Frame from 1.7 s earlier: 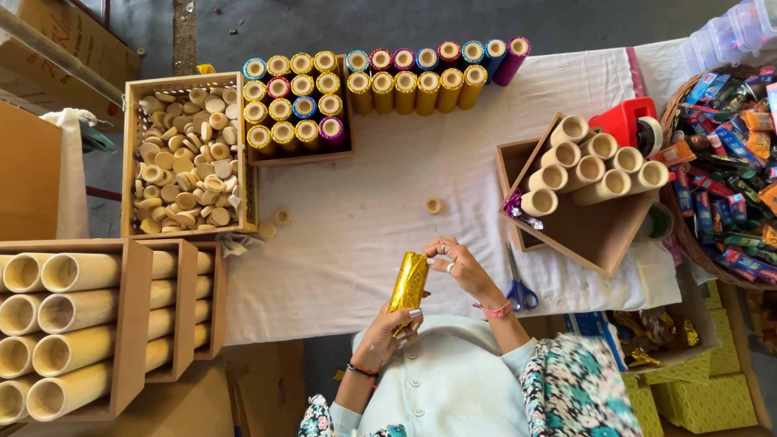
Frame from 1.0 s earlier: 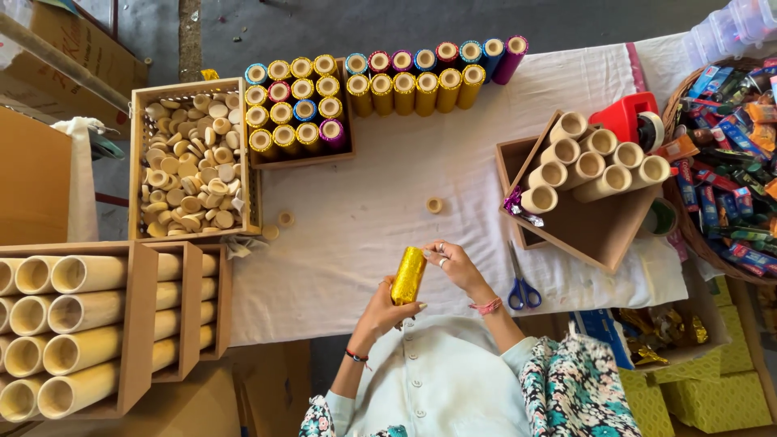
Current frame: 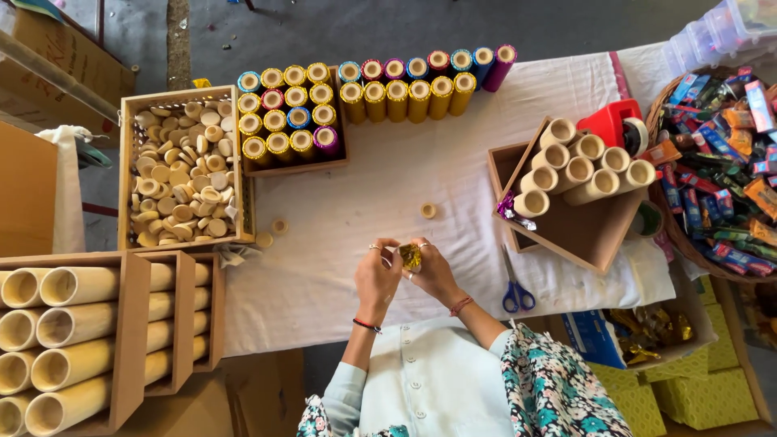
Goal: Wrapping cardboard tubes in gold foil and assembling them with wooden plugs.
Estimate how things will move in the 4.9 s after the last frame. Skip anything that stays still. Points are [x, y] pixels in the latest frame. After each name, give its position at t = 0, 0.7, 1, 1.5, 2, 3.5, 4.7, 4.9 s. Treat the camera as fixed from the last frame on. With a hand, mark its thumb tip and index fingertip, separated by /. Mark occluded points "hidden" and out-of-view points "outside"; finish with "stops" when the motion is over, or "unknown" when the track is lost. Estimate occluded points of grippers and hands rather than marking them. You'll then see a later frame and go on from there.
gold foil-wrapped cardboard tube: [410, 257] [410, 247] stops
left hand: [399, 254]/[396, 246] [424, 255]/[405, 242] [425, 260]/[420, 251] [424, 251]/[406, 227] [423, 251]/[417, 235] [408, 244]/[411, 226] [405, 244]/[406, 223] [400, 238]/[401, 221]
right hand: [402, 268]/[410, 243] [400, 258]/[414, 235] [401, 253]/[413, 232] [402, 254]/[414, 232] [404, 252]/[417, 228] [442, 228]/[438, 221] [416, 243]/[413, 227] [417, 246]/[413, 227]

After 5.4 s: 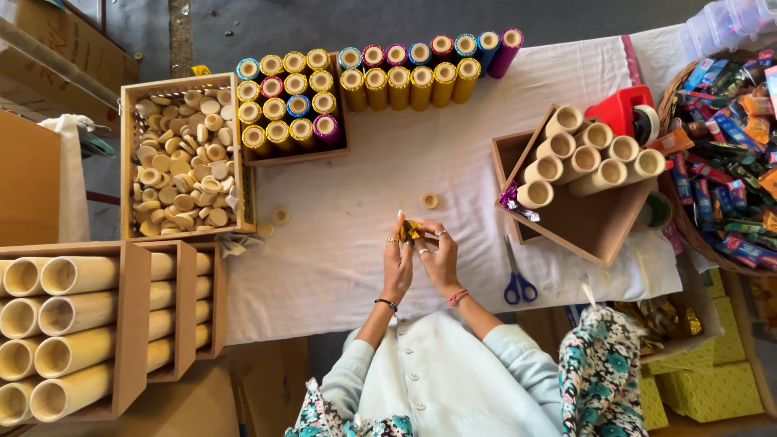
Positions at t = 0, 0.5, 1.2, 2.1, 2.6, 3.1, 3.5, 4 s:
left hand: [412, 243]/[403, 215] [407, 238]/[391, 212] [403, 239]/[405, 219] [397, 241]/[397, 230] [396, 241]/[390, 233] [396, 243]/[393, 239] [397, 243]/[393, 228] [398, 243]/[399, 235]
right hand: [418, 236]/[420, 223] [417, 249]/[411, 234] [412, 239]/[407, 222] [410, 241]/[399, 229] [410, 247]/[400, 235] [406, 247]/[403, 227] [402, 256]/[402, 230] [412, 248]/[411, 223]

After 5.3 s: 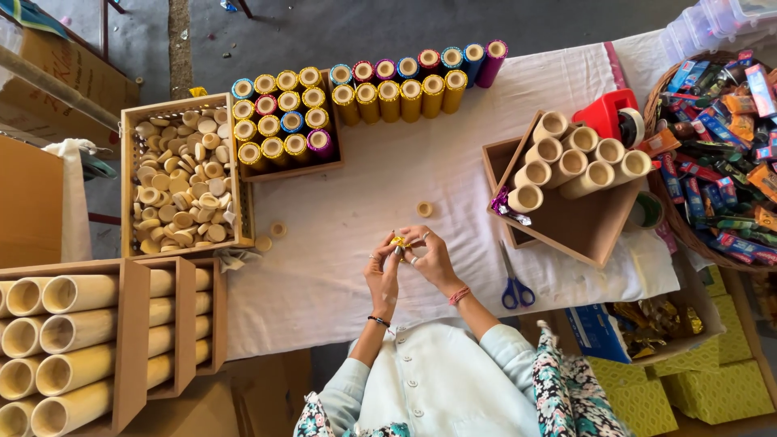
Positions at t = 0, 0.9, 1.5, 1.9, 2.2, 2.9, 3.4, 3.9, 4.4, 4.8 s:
left hand: [396, 251]/[397, 246] [400, 251]/[397, 233] [398, 251]/[395, 235] [384, 250]/[391, 236] [386, 240]/[388, 231] [397, 245]/[395, 235] stops
right hand: [403, 249]/[406, 238] [407, 249]/[401, 239] [408, 262]/[401, 244] [414, 258]/[401, 244] [415, 261]/[402, 250] [419, 256]/[409, 250] [467, 254]/[453, 234] [669, 155]/[675, 152] [647, 150]/[644, 149] [647, 148]/[645, 150]

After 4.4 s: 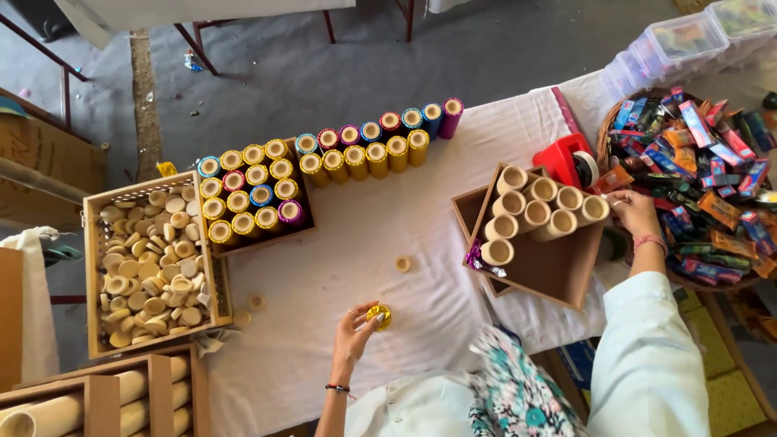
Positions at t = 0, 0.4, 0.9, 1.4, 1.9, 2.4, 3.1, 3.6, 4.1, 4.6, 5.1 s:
right hand: [610, 198]/[606, 197] [609, 197]/[607, 199] [613, 192]/[613, 191] [618, 195]/[616, 191] [616, 207]/[615, 205] [612, 205]/[625, 208] [436, 301]/[444, 289] [381, 314]/[387, 304] [383, 312]/[390, 301] [384, 309]/[390, 300] [394, 297]/[397, 299]

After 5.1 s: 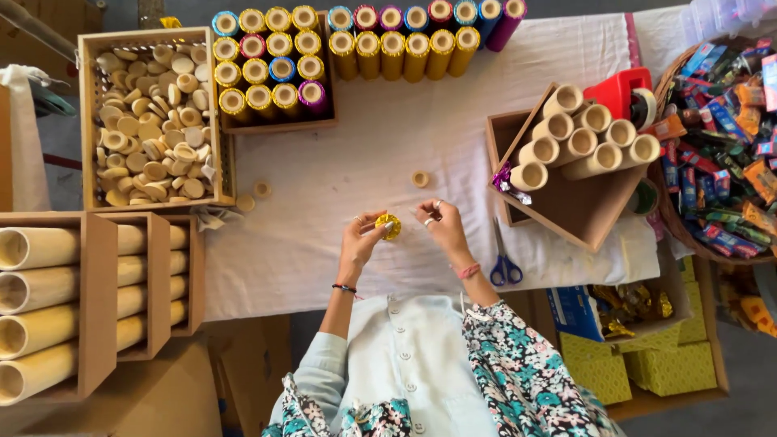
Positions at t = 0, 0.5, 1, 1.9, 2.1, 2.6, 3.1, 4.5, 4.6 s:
round wooden plug: [420, 178] [420, 178] [420, 178] [420, 178] [420, 178] [420, 178] [420, 178] [418, 192] [411, 197]
left hand: [386, 228]/[384, 215] [387, 230]/[384, 217] [386, 230]/[383, 217] [389, 232]/[384, 221] [385, 232]/[383, 221] [386, 231]/[385, 219] [388, 231]/[386, 218] [397, 236]/[371, 206] [392, 236]/[371, 208]
right hand: [413, 211]/[415, 214] [409, 227]/[411, 225] [403, 229]/[404, 228] [404, 232]/[406, 230] [401, 233]/[403, 232] [409, 227]/[411, 226] [403, 224]/[406, 225] [416, 202]/[421, 180] [411, 204]/[415, 188]

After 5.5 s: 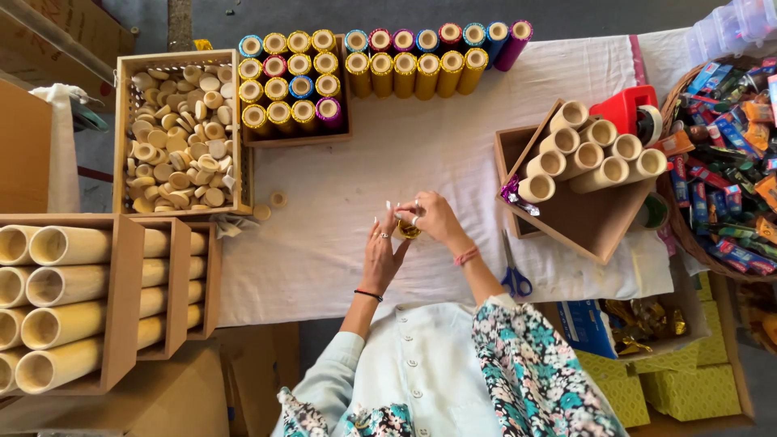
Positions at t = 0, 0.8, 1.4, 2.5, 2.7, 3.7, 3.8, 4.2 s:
round wooden plug: [406, 216] [406, 217] [430, 207] [402, 216] stops
left hand: [409, 240]/[393, 210] [401, 227]/[398, 202] [397, 222]/[402, 202] [395, 220]/[394, 199] [396, 219]/[395, 197] [395, 220]/[396, 199] [397, 221]/[396, 200] [358, 239]/[342, 221]
right hand: [400, 211]/[402, 205] [405, 211]/[405, 208] [425, 212]/[426, 190] [405, 219]/[397, 199] [405, 220]/[401, 196] [410, 220]/[405, 202] [411, 220]/[404, 204] [392, 236]/[408, 191]

